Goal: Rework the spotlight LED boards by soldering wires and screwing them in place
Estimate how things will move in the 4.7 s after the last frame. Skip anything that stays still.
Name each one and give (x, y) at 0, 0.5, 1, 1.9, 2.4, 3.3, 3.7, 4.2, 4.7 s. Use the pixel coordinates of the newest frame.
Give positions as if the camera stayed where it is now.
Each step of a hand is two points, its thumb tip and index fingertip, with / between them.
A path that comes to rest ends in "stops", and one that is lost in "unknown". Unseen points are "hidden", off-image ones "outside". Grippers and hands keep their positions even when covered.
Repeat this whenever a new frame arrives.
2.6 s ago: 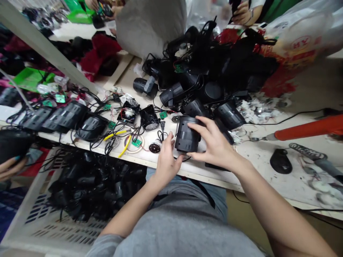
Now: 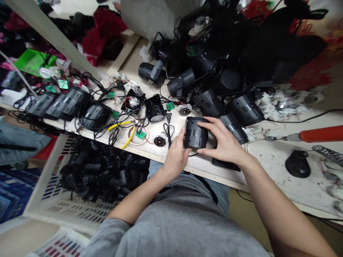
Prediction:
black cylindrical spotlight casing: (196, 133) (196, 133) (196, 133) (187, 132) (182, 132) (173, 131) (186, 143) (197, 157) (211, 159)
right hand: (197, 149)/(198, 124) (199, 150)/(198, 124) (198, 149)/(195, 124) (210, 140)/(216, 120) (178, 151)/(191, 129) (197, 144)/(191, 148) (209, 141)/(204, 135) (208, 171)/(219, 159) (199, 166)/(214, 136)

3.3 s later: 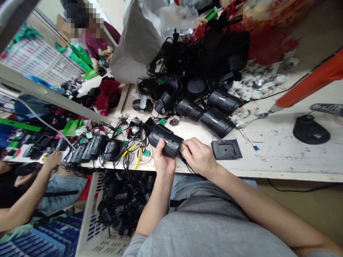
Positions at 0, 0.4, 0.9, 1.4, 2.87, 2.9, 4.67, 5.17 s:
black cylindrical spotlight casing: (165, 141) (174, 147) (181, 155) (194, 151) (73, 149) stops
open black spotlight body with motor and red wires: (135, 131) (135, 131) (135, 131) (135, 131) (135, 131) (135, 131) (136, 132) (127, 131)
left hand: (161, 136)/(163, 134) (181, 155)/(166, 139) (192, 166)/(172, 140) (200, 171)/(178, 139) (66, 148)/(62, 154) (66, 148)/(63, 154) (130, 139)/(130, 130) (123, 136)/(124, 129)
right hand: (183, 145)/(182, 149) (188, 140)/(185, 136) (192, 163)/(188, 149) (182, 161)/(187, 134) (184, 155)/(194, 160) (183, 155)/(193, 160) unknown

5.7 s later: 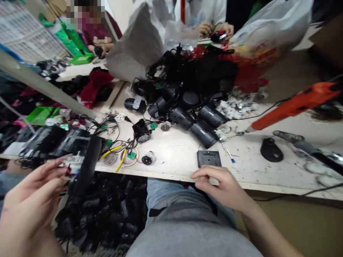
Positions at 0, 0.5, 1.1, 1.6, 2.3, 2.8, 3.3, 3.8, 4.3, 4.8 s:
open black spotlight body with motor and red wires: (83, 168) (175, 152) (181, 153) (180, 153) (180, 153) (180, 154) (182, 154) (185, 151) stops
small green circuit board: hidden (172, 163) (181, 163) (180, 164) (181, 163) (180, 165) (182, 164) (183, 167) (185, 164) (188, 165)
left hand: (68, 175)/(68, 157) (164, 161)/(164, 148) (170, 161)/(171, 150) (169, 161)/(172, 150) (171, 164)/(169, 151) (170, 164)/(171, 157) (181, 165)/(176, 157) (181, 166)/(185, 177) (188, 172)/(188, 170) (187, 172)/(186, 174)
right hand: (194, 179)/(191, 180) (194, 177)/(189, 172) (180, 199)/(174, 182) (175, 188)/(173, 203) (196, 201)/(188, 189) (184, 183)/(185, 184) (183, 175)/(187, 178) (185, 189)/(189, 195) (186, 181)/(186, 186) (188, 165)/(191, 168)

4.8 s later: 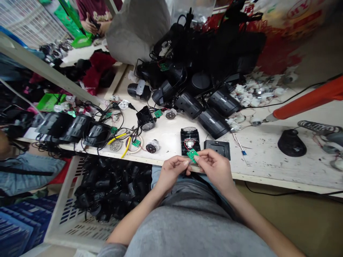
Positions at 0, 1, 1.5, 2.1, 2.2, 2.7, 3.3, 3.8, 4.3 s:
left hand: (191, 162)/(190, 163) (201, 159)/(196, 161) (200, 158)/(195, 161) (199, 158)/(195, 160) (197, 159)/(196, 161) (197, 160)/(198, 162) (196, 158)/(198, 161) (197, 159)/(199, 162) (195, 158)/(196, 160)
right hand: (192, 155)/(195, 157) (200, 158)/(196, 158) (206, 154)/(201, 156) (205, 154)/(200, 155) (204, 157)/(199, 158) (204, 159)/(200, 162) (210, 154)/(207, 158) (201, 159)/(200, 154) (215, 152)/(213, 149)

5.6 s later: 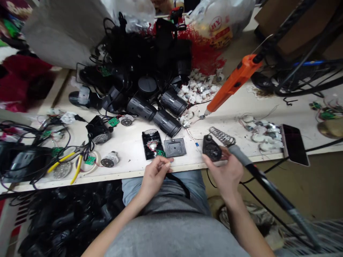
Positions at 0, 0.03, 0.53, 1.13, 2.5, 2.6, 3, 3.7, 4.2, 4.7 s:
small green circuit board: (160, 153) (160, 154) (152, 155) (138, 160) hidden hidden hidden hidden hidden hidden
black soldering iron stand with coil: (212, 148) (208, 150) (187, 151) stops
black and gray soldering iron: (260, 177) (253, 179) (208, 174) (190, 177) (235, 180) (239, 181) (238, 171) (231, 169) stops
left hand: (172, 162)/(168, 165) (171, 163)/(168, 165) (166, 162)/(164, 165) (152, 167)/(152, 168) (183, 159)/(185, 162) stops
right hand: (204, 152)/(219, 149) (201, 154)/(215, 150) (181, 154)/(192, 150) (177, 154)/(192, 150) unknown

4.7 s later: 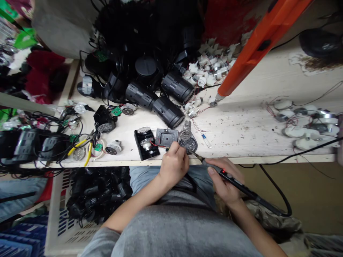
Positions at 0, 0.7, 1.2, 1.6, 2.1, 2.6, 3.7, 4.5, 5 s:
black and gray soldering iron: (229, 178) (237, 178) (237, 186) (201, 187) (210, 186) (239, 206) (234, 190) (233, 191) (234, 194)
left hand: (183, 151)/(185, 155) (182, 151)/(186, 152) (182, 158)/(183, 160) (180, 164)/(182, 165) (180, 161)/(183, 163) (184, 150)/(187, 151) stops
right hand: (210, 166)/(205, 163) (216, 166)/(211, 162) (217, 169)/(216, 159) (189, 169)/(186, 167) (198, 166)/(198, 166) (220, 184)/(216, 173) (215, 173)/(209, 165) (214, 174)/(208, 167) (216, 176)/(211, 168)

